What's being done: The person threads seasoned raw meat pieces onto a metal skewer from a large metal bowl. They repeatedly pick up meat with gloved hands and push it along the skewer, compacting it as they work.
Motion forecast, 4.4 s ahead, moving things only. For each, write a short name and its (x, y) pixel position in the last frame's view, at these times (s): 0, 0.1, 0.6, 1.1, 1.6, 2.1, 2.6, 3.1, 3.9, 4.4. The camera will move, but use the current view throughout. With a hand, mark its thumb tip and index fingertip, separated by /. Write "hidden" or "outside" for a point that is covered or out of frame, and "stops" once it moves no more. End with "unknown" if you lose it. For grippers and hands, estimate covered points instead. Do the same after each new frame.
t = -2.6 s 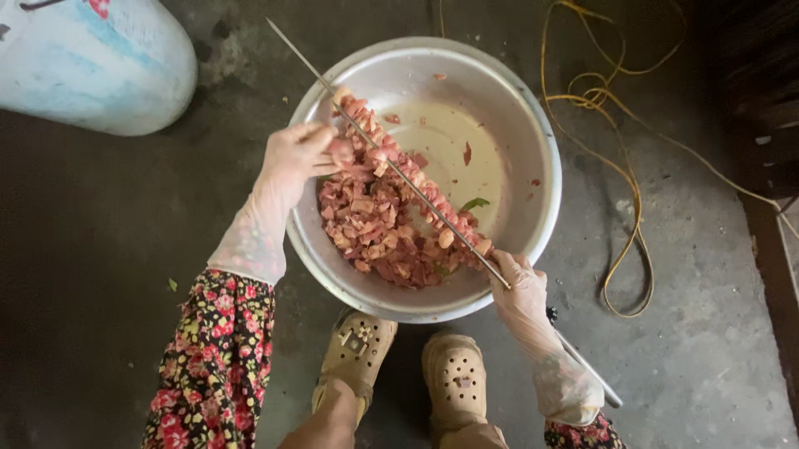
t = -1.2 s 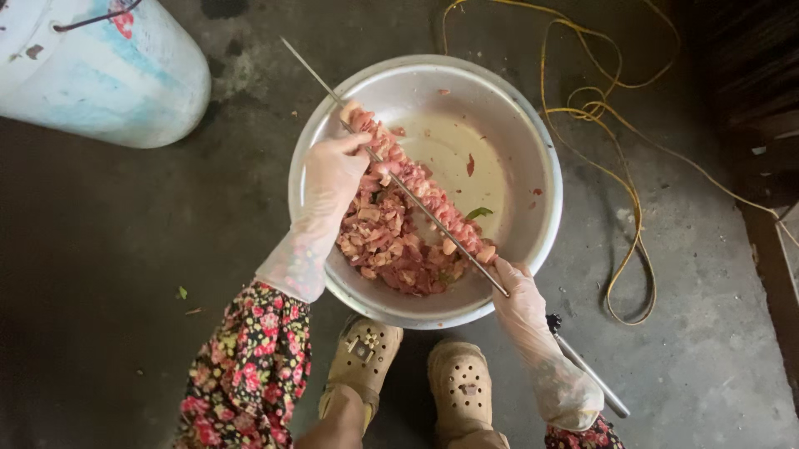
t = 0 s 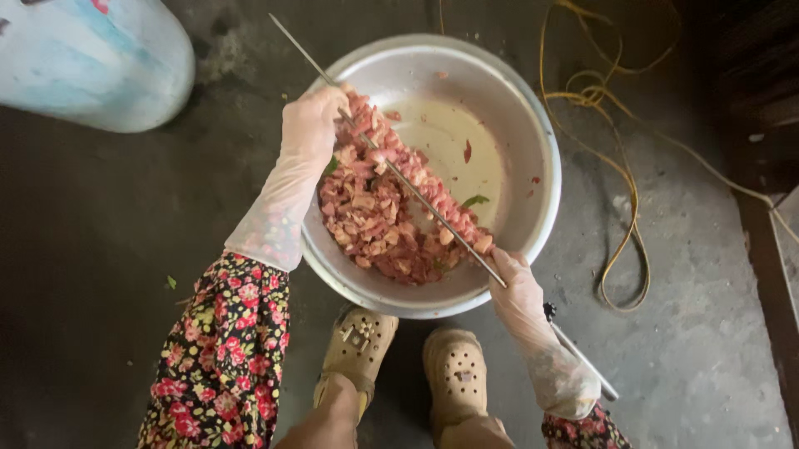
raw meat piece: hidden hidden hidden hidden (330, 139) (322, 102) (340, 107) (348, 126) (351, 115) hidden
left hand: (337, 99)/(347, 99) (338, 104)/(344, 109) (346, 123)/(359, 135) (369, 162)/(367, 162) (332, 142)/(337, 132) (325, 92)/(329, 90) (336, 89)/(348, 84) (348, 137)/(355, 137) (346, 119)/(366, 118) (339, 161)/(340, 161)

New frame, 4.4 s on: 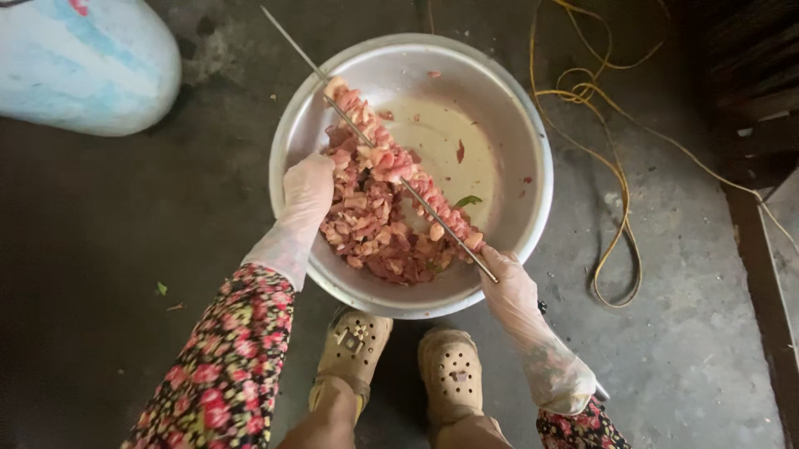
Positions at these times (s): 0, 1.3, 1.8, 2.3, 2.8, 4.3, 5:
raw meat piece: hidden (322, 111) (342, 127) (344, 131) (350, 128) hidden hidden
left hand: (328, 162)/(329, 163) (312, 86)/(317, 85) (338, 120)/(347, 101) (333, 144)/(323, 139) (350, 142)/(344, 140) (359, 139)/(369, 123) (330, 146)/(329, 149)

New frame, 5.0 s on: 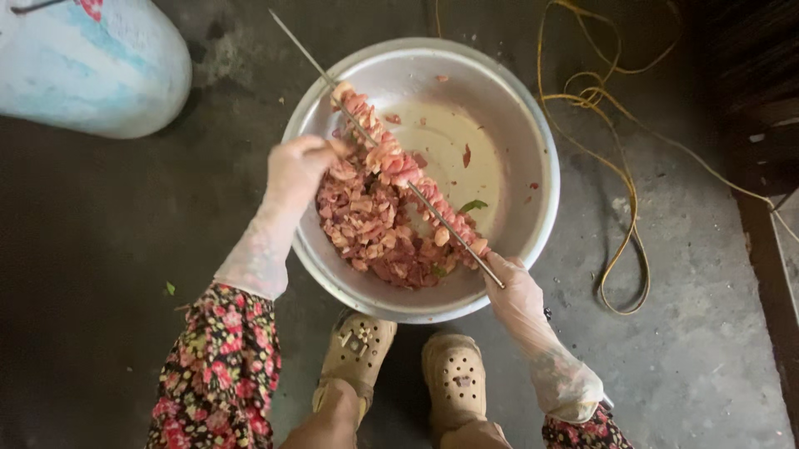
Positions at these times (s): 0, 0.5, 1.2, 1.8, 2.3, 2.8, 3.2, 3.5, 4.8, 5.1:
raw meat piece: (340, 147) (337, 96) hidden hidden hidden hidden hidden hidden hidden hidden
raw meat piece with green leaf: hidden hidden hidden (339, 175) (337, 165) (322, 115) (324, 86) (349, 101) (332, 90) (344, 109)
left hand: (335, 150)/(335, 153) (332, 93)/(340, 83) (336, 198)/(336, 195) (325, 163)/(335, 157) (334, 155)/(338, 147) (317, 122)/(323, 107) (326, 98)/(325, 82) (352, 118)/(355, 93) (331, 100)/(335, 89) (347, 128)/(354, 113)

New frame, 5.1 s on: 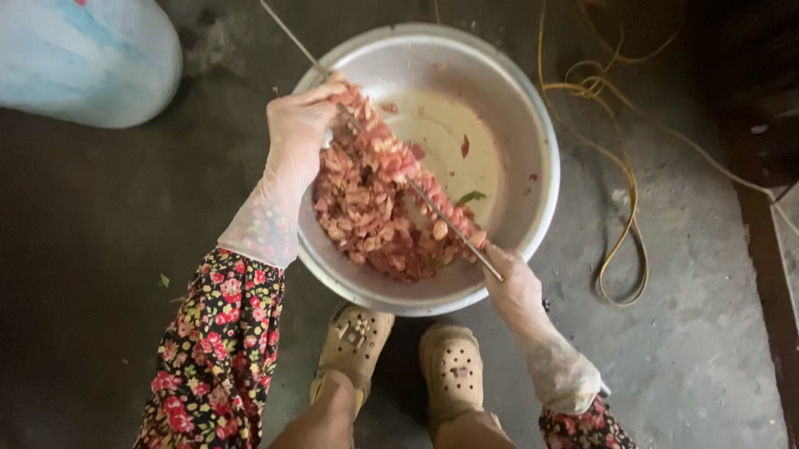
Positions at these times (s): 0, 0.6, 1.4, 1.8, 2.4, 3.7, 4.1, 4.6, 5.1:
raw meat piece: hidden (358, 191) (309, 73) (326, 79) (325, 95) hidden hidden hidden hidden
raw meat piece: hidden hidden hidden hidden hidden hidden (347, 181) (335, 133) (326, 80)
left hand: (345, 116)/(353, 101) (354, 193)/(360, 190) (306, 65)/(317, 70) (326, 77)/(338, 74) (323, 82)/(332, 76) (357, 217)/(351, 209) (337, 182)/(344, 176) (324, 136)/(332, 119) (321, 83)/(324, 70)

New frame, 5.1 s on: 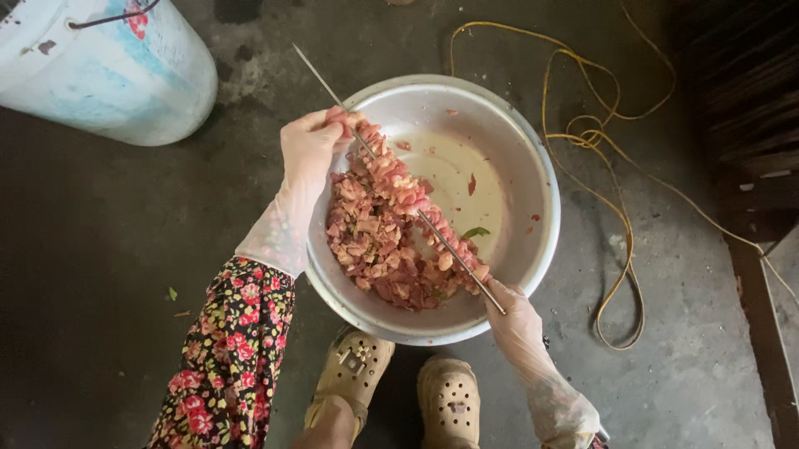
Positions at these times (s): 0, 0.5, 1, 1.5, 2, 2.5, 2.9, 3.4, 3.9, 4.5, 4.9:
long metal skewer with meat: (442, 238) (437, 230) (438, 231) (446, 237) (439, 226) (435, 226) (427, 227) (423, 224) (431, 236) (429, 245) (416, 236)
raw meat piece: (345, 121) (382, 158) hidden hidden hidden hidden hidden hidden hidden hidden hidden
raw meat piece: hidden hidden hidden (356, 213) (355, 187) (336, 151) (346, 145) (341, 133) (349, 139) hidden hidden
left hand: (340, 123)/(344, 112) (372, 171)/(378, 153) (347, 222)/(346, 219) (358, 222)/(362, 210) (353, 184)/(362, 176) (332, 146)/(338, 136) (338, 143)/(347, 132) (335, 131)/(336, 113) (338, 127)/(346, 128) (366, 150)/(371, 141) (435, 236)/(437, 254)
right hand: (487, 299)/(485, 282) (487, 294)/(487, 277) (486, 290)/(486, 277) (487, 292)/(487, 282) (489, 297)/(487, 283) (482, 302)/(483, 286) (476, 305)/(478, 289) (477, 299)/(477, 285) (477, 300)/(478, 288) (477, 303)/(476, 294) (473, 301)/(474, 297)

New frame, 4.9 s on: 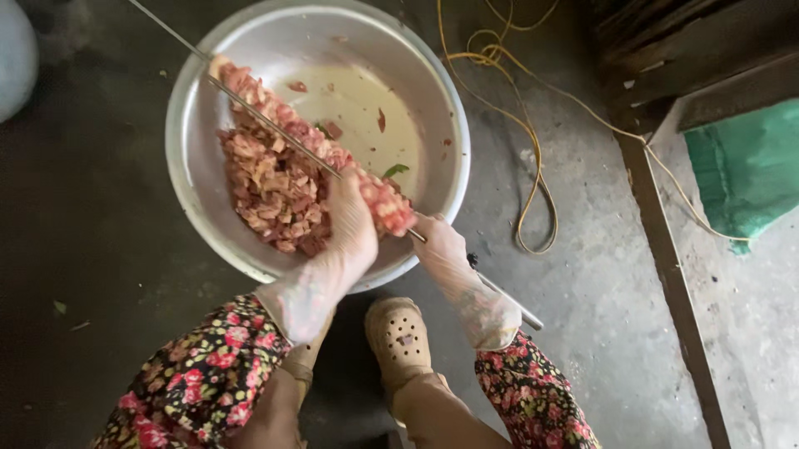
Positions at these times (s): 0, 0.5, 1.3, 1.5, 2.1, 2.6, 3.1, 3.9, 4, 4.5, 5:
long metal skewer with meat: (340, 175) (355, 178) (346, 176) (357, 175) (355, 182) (355, 183) (342, 181) (356, 183) (348, 180) (353, 182) (349, 176)
raw meat piece: hidden hidden (253, 132) (224, 81) (236, 88) (267, 119) (342, 173) (345, 172) (341, 174) hidden hidden
left hand: (356, 168)/(363, 186) (303, 191)/(308, 193) (247, 137)/(256, 128) (222, 96)/(226, 88) (231, 88)/(229, 74) (268, 130)/(280, 126) (286, 192)/(284, 186) (228, 87)/(222, 74) (230, 82)/(226, 69) (313, 233)/(322, 226) (289, 182)/(288, 170)
right hand: (412, 232)/(413, 228) (422, 230)/(431, 228) (415, 230)/(417, 228) (416, 229)/(417, 225) stops

